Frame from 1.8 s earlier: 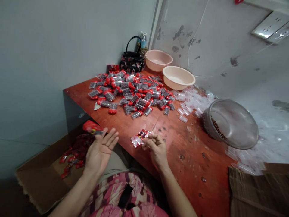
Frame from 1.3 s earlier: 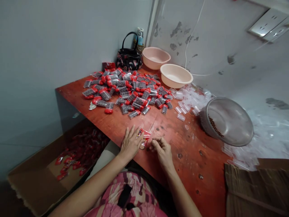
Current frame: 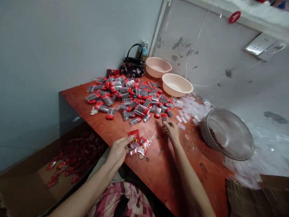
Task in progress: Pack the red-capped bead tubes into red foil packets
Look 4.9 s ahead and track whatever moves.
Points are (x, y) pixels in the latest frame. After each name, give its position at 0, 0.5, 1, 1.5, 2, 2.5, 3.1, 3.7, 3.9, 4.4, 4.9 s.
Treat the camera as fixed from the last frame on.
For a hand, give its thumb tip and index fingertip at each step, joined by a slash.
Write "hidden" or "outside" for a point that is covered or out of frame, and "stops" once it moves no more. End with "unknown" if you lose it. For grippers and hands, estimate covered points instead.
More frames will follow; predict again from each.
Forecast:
red foil packet: (134, 137) (136, 137) (138, 138) (137, 138) (136, 138) (136, 139) (137, 141) (132, 144) (113, 140) hidden hidden
red-capped bead tube: (164, 119) (143, 153) (143, 154) (142, 153) (141, 153) (141, 153) (139, 153) (133, 153) hidden hidden hidden
left hand: (134, 137)/(134, 139) (134, 135)/(134, 136) (141, 144)/(142, 145) (142, 145)/(143, 147) (141, 145)/(142, 146) (141, 148)/(140, 147) (140, 148)/(143, 153) (137, 152)/(137, 158) (114, 143)/(119, 144) (144, 150)/(147, 142) (143, 149)/(146, 139)
right hand: (164, 122)/(164, 124) (143, 159)/(145, 160) (141, 158)/(144, 158) (141, 156)/(143, 157) (140, 156)/(142, 157) (139, 157)/(141, 157) (138, 157)/(141, 159) (134, 154)/(138, 155) (133, 151)/(136, 152) (154, 151)/(153, 155) (150, 142)/(153, 137)

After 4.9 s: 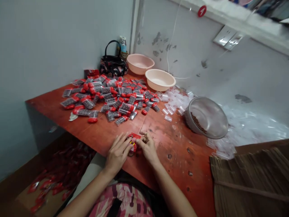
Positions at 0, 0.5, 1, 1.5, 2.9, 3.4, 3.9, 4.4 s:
red foil packet: (135, 140) (127, 139) (118, 133) (124, 134) (122, 137) (66, 139) hidden hidden
red-capped bead tube: (155, 107) (155, 106) (142, 129) (128, 145) (123, 145) hidden hidden hidden
left hand: (131, 146)/(133, 136) (128, 140)/(128, 144) (118, 132)/(118, 134) (125, 135)/(126, 137) (123, 141)/(125, 143) (77, 145)/(90, 139) (132, 146)/(136, 140) (131, 146)/(136, 141)
right hand: (138, 139)/(140, 133) (151, 113)/(153, 110) (144, 132)/(143, 136) (130, 150)/(129, 154) (129, 149)/(128, 151) (130, 147)/(131, 146) (142, 143)/(142, 147) (138, 141)/(140, 136)

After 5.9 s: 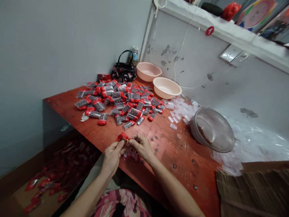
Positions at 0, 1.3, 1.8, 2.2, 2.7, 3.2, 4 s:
red foil packet: (123, 139) (118, 143) (115, 145) (119, 145) (120, 147) (126, 147) (123, 148)
red-capped bead tube: (152, 117) (128, 162) (128, 162) (126, 158) (128, 161) (131, 159) (130, 160)
left hand: (125, 140)/(127, 141) (117, 143)/(117, 144) (116, 145)/(117, 145) (120, 147)/(121, 149) (128, 157)/(130, 158) (132, 155)/(135, 157) (126, 155)/(127, 157)
right hand: (130, 140)/(130, 142) (131, 169)/(130, 164) (131, 168)/(130, 164) (129, 165)/(128, 162) (129, 167)/(126, 164) (131, 162)/(130, 162) (128, 164)/(128, 164)

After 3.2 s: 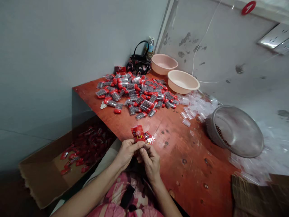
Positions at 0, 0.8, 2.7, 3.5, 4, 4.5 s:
red foil packet: (138, 134) (135, 135) (82, 123) hidden hidden hidden
left hand: (143, 142)/(145, 144) (138, 141)/(138, 143) (103, 118)/(97, 112) (143, 143)/(147, 134) (149, 143)/(154, 136) (145, 141)/(143, 145)
right hand: (142, 148)/(141, 148) (139, 150)/(139, 150) (147, 144)/(146, 145) (158, 143)/(156, 146) (157, 139)/(159, 134) (150, 125)/(150, 123)

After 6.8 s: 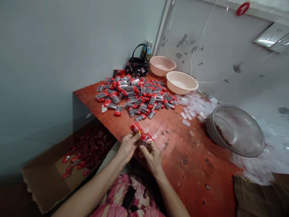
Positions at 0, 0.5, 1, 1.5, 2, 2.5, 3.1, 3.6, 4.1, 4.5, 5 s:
red foil packet: (137, 130) (139, 130) (141, 131) (128, 135) hidden hidden hidden hidden hidden hidden hidden
red foil packet: hidden hidden hidden hidden (149, 141) (151, 137) (132, 137) (119, 135) (124, 130) (130, 129) (133, 130)
red-capped bead tube: (140, 118) (140, 118) (140, 118) (140, 118) (140, 118) (140, 118) (140, 118) (140, 115) (133, 142) (135, 140) (137, 139)
left hand: (140, 134)/(141, 135) (143, 134)/(143, 136) (144, 136)/(145, 139) (128, 139)/(131, 140) (146, 145)/(148, 137) (146, 142)/(149, 136) (131, 136)/(132, 138) (119, 131)/(119, 134) (124, 129)/(123, 130) (131, 133)/(132, 134) (136, 136)/(136, 138)
right hand: (142, 146)/(143, 145) (142, 145)/(142, 144) (142, 144)/(144, 141) (139, 145)/(143, 142) (158, 144)/(157, 146) (154, 138)/(156, 133) (145, 129)/(150, 126) (139, 116)/(143, 117) (133, 147)/(134, 145) (136, 145)/(136, 144) (137, 144)/(137, 143)

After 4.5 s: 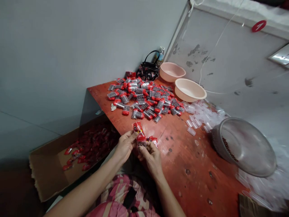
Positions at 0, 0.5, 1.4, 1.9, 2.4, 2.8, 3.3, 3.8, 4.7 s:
red foil packet: hidden hidden hidden hidden (155, 144) (154, 140) (134, 136) (122, 129) (129, 128)
red-capped bead tube: (139, 115) (139, 115) (139, 115) (139, 115) (139, 115) (139, 115) (139, 113) (144, 123) (132, 140)
left hand: (139, 134)/(139, 135) (143, 138)/(143, 140) (139, 140)/(140, 142) (116, 134)/(120, 131) (154, 146)/(158, 143) (152, 144)/(153, 138) (134, 137)/(134, 139) (121, 130)/(121, 130) (128, 129)/(129, 130)
right hand: (142, 146)/(142, 146) (143, 145)/(143, 144) (141, 148)/(142, 143) (159, 141)/(159, 140) (165, 144)/(165, 143) (158, 138)/(159, 133) (135, 115)/(140, 113) (144, 124)/(148, 120) (133, 143)/(135, 138)

